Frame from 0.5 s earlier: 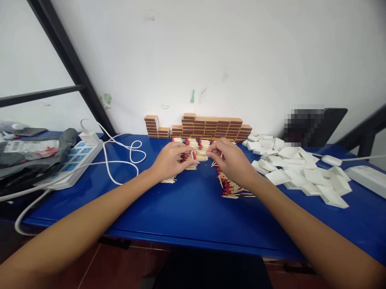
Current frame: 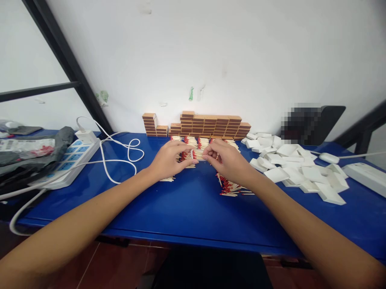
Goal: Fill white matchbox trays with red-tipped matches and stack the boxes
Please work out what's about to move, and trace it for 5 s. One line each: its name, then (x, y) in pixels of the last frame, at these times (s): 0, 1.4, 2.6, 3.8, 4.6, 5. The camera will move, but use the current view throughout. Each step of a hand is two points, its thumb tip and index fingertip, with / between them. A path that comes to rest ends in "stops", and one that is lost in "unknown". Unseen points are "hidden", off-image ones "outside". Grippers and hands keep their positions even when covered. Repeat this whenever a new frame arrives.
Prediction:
white matchbox tray: (198, 154) (190, 144) (200, 156) (201, 158) (194, 149) (193, 148)
red-tipped match: hidden (190, 170) (201, 153) (201, 155) hidden hidden
left hand: (198, 162)/(194, 150) (188, 150)/(185, 141) (198, 165)/(196, 152) (200, 165)/(196, 154) (196, 155)/(189, 146) (195, 153)/(188, 145)
right hand: (205, 155)/(205, 158) (197, 167)/(197, 170) (207, 154)/(207, 156) (205, 156)/(208, 158) (203, 156)/(203, 159) (195, 170)/(197, 173)

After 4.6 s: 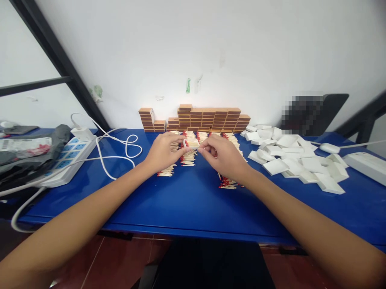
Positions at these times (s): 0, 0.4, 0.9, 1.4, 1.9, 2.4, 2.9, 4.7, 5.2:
white matchbox tray: (191, 144) (190, 143) (190, 143) (191, 144) (192, 146) (196, 148) (197, 150) (194, 148) (192, 146)
brown matchbox sleeve: (245, 116) (245, 116) (245, 116) (245, 116) (245, 116) (245, 116) (245, 116) (245, 117) (258, 104)
red-tipped match: (188, 165) (188, 165) (187, 167) (187, 169) (196, 147) (197, 148) hidden hidden hidden
left hand: (193, 149)/(187, 141) (192, 148)/(186, 139) (192, 148)/(186, 140) (192, 149)/(186, 140) (193, 152)/(188, 142) (196, 156)/(191, 145) (198, 158)/(193, 147) (193, 154)/(190, 144) (192, 152)/(188, 142)
right hand: (201, 150)/(201, 153) (194, 164)/(195, 167) (192, 165)/(193, 167) (192, 165)/(193, 169) (203, 148)/(204, 151) (203, 150)/(204, 152) (201, 150)/(202, 152) (248, 115)/(251, 121) (257, 104)/(260, 112)

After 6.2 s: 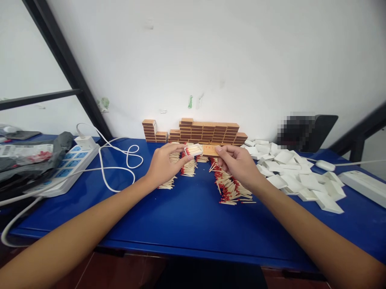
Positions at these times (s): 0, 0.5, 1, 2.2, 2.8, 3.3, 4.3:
brown matchbox sleeve: (210, 150) (210, 152) (200, 154) (162, 126) (162, 129) stops
left hand: (192, 157)/(188, 148) (195, 162)/(191, 150) (199, 168)/(192, 148) (157, 129)/(161, 125) (161, 130)/(166, 131) (190, 129)/(186, 132) (185, 154)/(183, 154)
right hand: (215, 145)/(220, 161) (217, 145)/(220, 158) (207, 154)/(202, 148) (210, 153)/(205, 154) (209, 154)/(207, 159) (238, 142)/(237, 148) (250, 147)/(251, 147)

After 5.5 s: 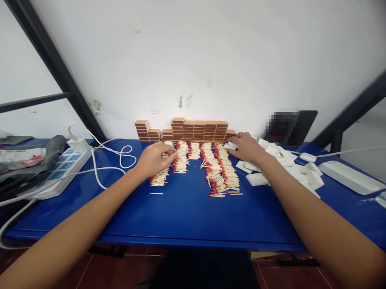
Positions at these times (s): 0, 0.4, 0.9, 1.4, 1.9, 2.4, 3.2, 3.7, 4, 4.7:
white matchbox tray: (230, 146) (234, 145) (229, 150) (228, 148) (190, 158) (185, 153) (185, 155) stops
left hand: (176, 154)/(176, 154) (176, 154)/(175, 155) (176, 154)/(175, 155) (176, 154)/(176, 156) (187, 167)/(186, 151) (184, 160)/(182, 151) (184, 161)/(182, 151) (184, 161)/(182, 151) (185, 162)/(183, 152) (185, 163)/(183, 155)
right hand: (227, 148)/(228, 142) (232, 144)/(233, 147) (231, 144)/(235, 145) (230, 150)/(232, 153) (200, 160)/(201, 164) (216, 151)/(221, 156) (209, 156)/(219, 162) (214, 157)/(219, 160) (216, 162)/(216, 163) (215, 158)/(219, 162)

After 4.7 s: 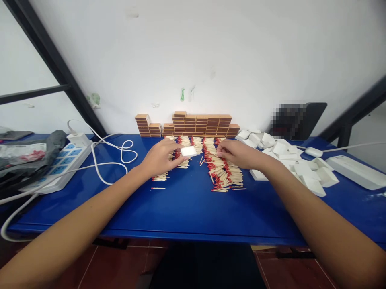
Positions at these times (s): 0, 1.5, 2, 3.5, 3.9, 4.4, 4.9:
white matchbox tray: (189, 151) (194, 158) stops
small bunch of red-tipped matches: (215, 153) (196, 157) hidden hidden hidden hidden hidden
small bunch of red-tipped matches: hidden hidden hidden hidden (214, 159) (213, 159) (205, 154)
left hand: (187, 158)/(185, 150) (194, 166)/(193, 155) (192, 164)/(191, 154) stops
right hand: (217, 153)/(222, 157) (201, 158)/(202, 163) (216, 149)/(217, 152) (215, 156)/(222, 160) (215, 155)/(221, 158) (214, 158)/(220, 160) (207, 154)/(216, 159)

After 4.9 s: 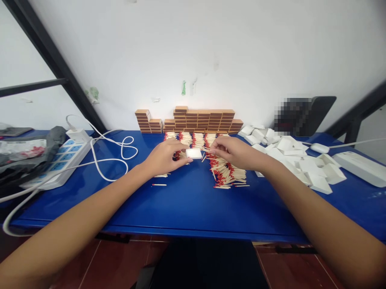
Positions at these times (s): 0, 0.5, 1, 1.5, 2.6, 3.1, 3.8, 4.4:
small bunch of red-tipped matches: (206, 150) (199, 156) (198, 157) hidden hidden hidden hidden hidden
small bunch of red-tipped matches: hidden hidden hidden hidden (222, 187) (222, 187) (219, 190) (215, 191)
right hand: (209, 150)/(218, 155) (204, 155)/(209, 159) (203, 157)/(206, 160) (207, 150)/(202, 152) (211, 156)/(210, 158) (228, 178)/(228, 179) (230, 190)/(233, 193) (218, 191)/(226, 192)

